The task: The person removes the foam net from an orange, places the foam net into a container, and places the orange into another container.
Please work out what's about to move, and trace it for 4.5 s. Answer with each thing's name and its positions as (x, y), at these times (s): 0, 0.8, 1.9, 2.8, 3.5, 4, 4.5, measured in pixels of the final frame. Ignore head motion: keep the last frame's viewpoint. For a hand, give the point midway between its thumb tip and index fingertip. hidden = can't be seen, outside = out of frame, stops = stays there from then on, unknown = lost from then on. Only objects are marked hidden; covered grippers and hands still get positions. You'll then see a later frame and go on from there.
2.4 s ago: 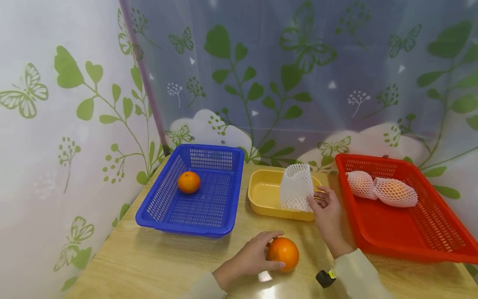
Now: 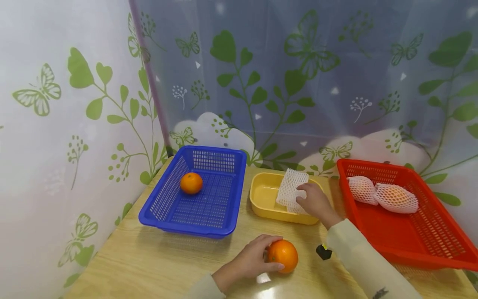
bare orange: (282, 257) (282, 257) (282, 260) (226, 209) (198, 190) (191, 176) (190, 163)
left hand: (281, 247) (281, 247) (281, 250) (221, 198) (198, 183) (191, 167) (194, 159)
right hand: (295, 191) (296, 196) (291, 198) (247, 198) (230, 210) stops

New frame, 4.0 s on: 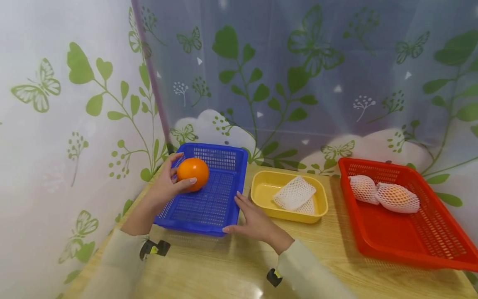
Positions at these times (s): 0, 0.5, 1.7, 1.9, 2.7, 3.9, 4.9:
bare orange: (193, 174) (191, 161) (215, 171) (215, 180) stops
left hand: (192, 165) (195, 157) (222, 169) (223, 179) (226, 181) (229, 171) (276, 169)
right hand: (231, 209) (231, 209) (231, 208) (231, 209) (232, 209) (233, 207) (294, 199)

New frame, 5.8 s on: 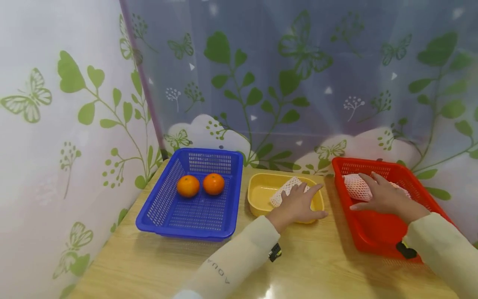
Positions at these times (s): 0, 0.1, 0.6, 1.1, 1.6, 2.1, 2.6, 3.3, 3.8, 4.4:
orange in white foam net: (357, 187) (357, 187) (357, 187) (356, 186) (357, 188) (357, 191) (360, 197) (363, 192) (368, 193) (362, 194)
left hand: (321, 195) (328, 198) (349, 215) (353, 221) stops
right hand: (348, 188) (352, 188) (354, 182) (348, 181) (349, 188) (349, 190) (348, 190) (352, 187) (362, 185) (354, 185)

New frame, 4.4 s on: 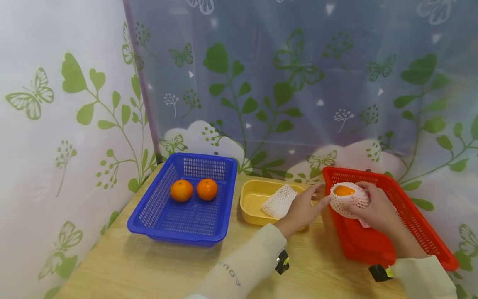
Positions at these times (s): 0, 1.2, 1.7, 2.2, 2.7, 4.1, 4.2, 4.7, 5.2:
orange in white foam net: (349, 200) (288, 224) (274, 248) (273, 257) stops
left hand: (324, 188) (279, 209) (267, 235) (267, 244) (268, 246) (269, 245) (269, 244) (268, 239) (267, 240)
right hand: (343, 192) (288, 217) (270, 239) (272, 246) (272, 249) (273, 243) stops

